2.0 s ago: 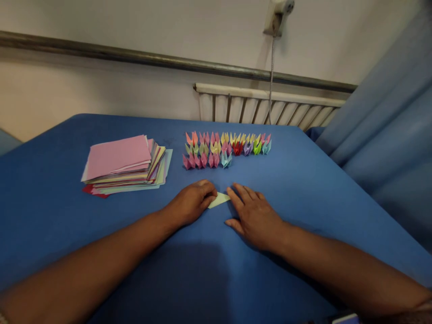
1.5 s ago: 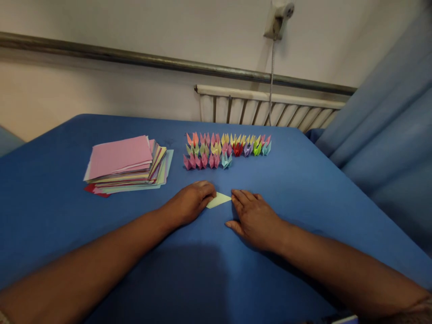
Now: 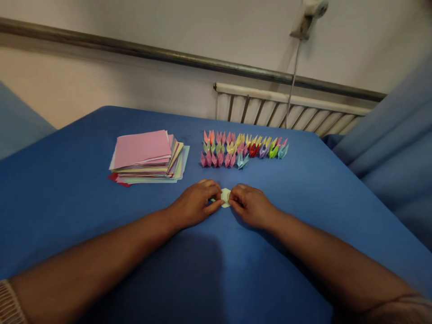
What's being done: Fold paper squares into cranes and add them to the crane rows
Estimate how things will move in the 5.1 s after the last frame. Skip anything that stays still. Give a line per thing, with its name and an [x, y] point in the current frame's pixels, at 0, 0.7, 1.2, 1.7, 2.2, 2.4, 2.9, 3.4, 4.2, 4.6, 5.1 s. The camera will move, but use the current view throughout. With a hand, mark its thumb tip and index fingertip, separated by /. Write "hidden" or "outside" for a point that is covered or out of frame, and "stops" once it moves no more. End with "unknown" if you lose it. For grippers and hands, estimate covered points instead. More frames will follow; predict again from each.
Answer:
left hand: [222, 202]/[220, 202] [216, 199]/[215, 199] [224, 194]/[227, 191] [220, 195]/[223, 195] [223, 204]/[223, 208] [223, 205]/[225, 208] [223, 199]/[222, 202] [219, 194]/[221, 195] [220, 192]/[221, 193] [222, 194]/[221, 193] [223, 196]/[223, 192]
right hand: [232, 202]/[233, 204] [236, 209]/[229, 211] [234, 207]/[229, 208] [235, 211]/[225, 207] [231, 205]/[227, 205] [231, 204]/[227, 205] [228, 204]/[227, 200] [230, 193]/[231, 195] [232, 192]/[232, 193] [229, 194]/[230, 191] [228, 196]/[230, 195]

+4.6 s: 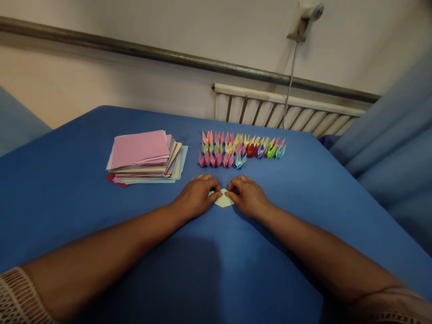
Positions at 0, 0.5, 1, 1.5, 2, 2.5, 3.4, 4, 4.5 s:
pale green origami paper crane: [223, 199] [223, 199] [222, 195] stops
left hand: [221, 194]/[220, 193] [221, 196]/[221, 193] [220, 193]/[221, 193] [217, 202]/[219, 198] [218, 195]/[217, 196] [219, 190]/[222, 183] [221, 197]/[224, 194] [220, 195]/[222, 196] [219, 192]/[218, 194]
right hand: [227, 194]/[229, 192] [227, 197]/[229, 195] [226, 192]/[224, 190] [226, 198]/[226, 199] [231, 195]/[228, 195] [229, 202]/[221, 200] [228, 203]/[221, 198] [227, 194]/[223, 194] [226, 193]/[226, 193]

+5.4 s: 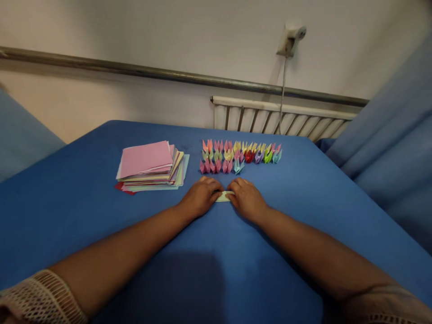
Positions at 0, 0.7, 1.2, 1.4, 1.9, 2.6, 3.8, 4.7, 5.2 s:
pale green origami paper crane: [224, 196] [223, 196] [222, 179] [223, 181] [227, 185] [226, 183] [226, 183] [224, 193] [228, 187]
left hand: [222, 194]/[223, 194] [222, 194]/[223, 192] [229, 180]/[221, 186] [229, 180]/[225, 186] [227, 180]/[224, 184] [226, 181]/[219, 179] [228, 179]/[222, 173] [226, 174]/[221, 181] [228, 178]/[224, 176]
right hand: [228, 195]/[228, 192] [227, 194]/[227, 192] [227, 178]/[232, 170] [227, 176]/[229, 182] [228, 179]/[231, 181] [229, 180]/[234, 176] [228, 179]/[234, 172] [223, 185]/[228, 188] [228, 179]/[232, 182]

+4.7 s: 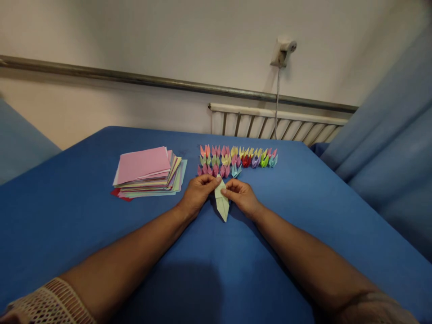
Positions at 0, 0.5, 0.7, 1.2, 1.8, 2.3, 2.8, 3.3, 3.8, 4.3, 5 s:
pale green origami paper crane: [222, 198] [225, 192] [226, 189] [225, 183] [221, 183] [225, 185] [224, 183] [223, 178] [223, 185] stops
left hand: [224, 179]/[219, 186] [225, 183]/[221, 181] [225, 185]/[217, 184] [228, 186]/[228, 183] [224, 181]/[220, 181] [224, 183]/[217, 178] [224, 187]/[222, 180] [225, 186]/[219, 181] [224, 180]/[221, 188] [227, 182]/[223, 185] [226, 181]/[224, 183]
right hand: [221, 190]/[225, 193] [226, 184]/[230, 187] [226, 182]/[231, 185] [229, 185]/[225, 185] [225, 184]/[230, 181] [229, 186]/[234, 180] [228, 185]/[228, 181] [225, 185]/[231, 181] [224, 186]/[229, 192] stops

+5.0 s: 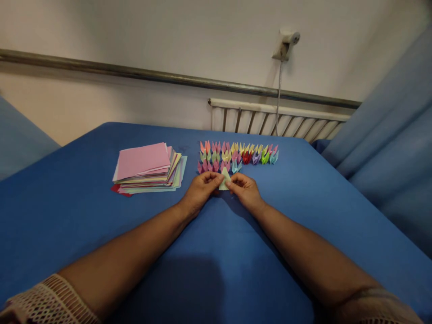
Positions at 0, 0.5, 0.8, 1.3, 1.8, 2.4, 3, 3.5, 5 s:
right hand: [225, 182]/[231, 188] [229, 178]/[228, 183] [224, 181]/[228, 183] [228, 177]/[230, 181] [231, 178]/[232, 180] [229, 179]/[231, 181] [225, 185]/[227, 182] [222, 185]/[227, 186] [230, 179]/[229, 180]

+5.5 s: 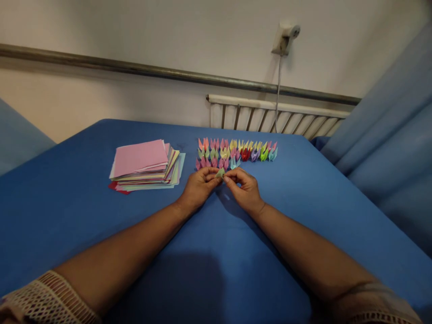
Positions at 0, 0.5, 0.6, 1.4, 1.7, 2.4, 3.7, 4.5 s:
pale green origami paper crane: [221, 175] [221, 176] [221, 177] [224, 179] [223, 181] [222, 184] [221, 183] [220, 180]
left hand: [226, 179]/[221, 172] [225, 180]/[223, 174] [226, 180]/[223, 175] [228, 182]/[226, 178] [228, 183]/[225, 181] [224, 186]/[225, 187] [229, 184]/[222, 183] [227, 180]/[225, 180]

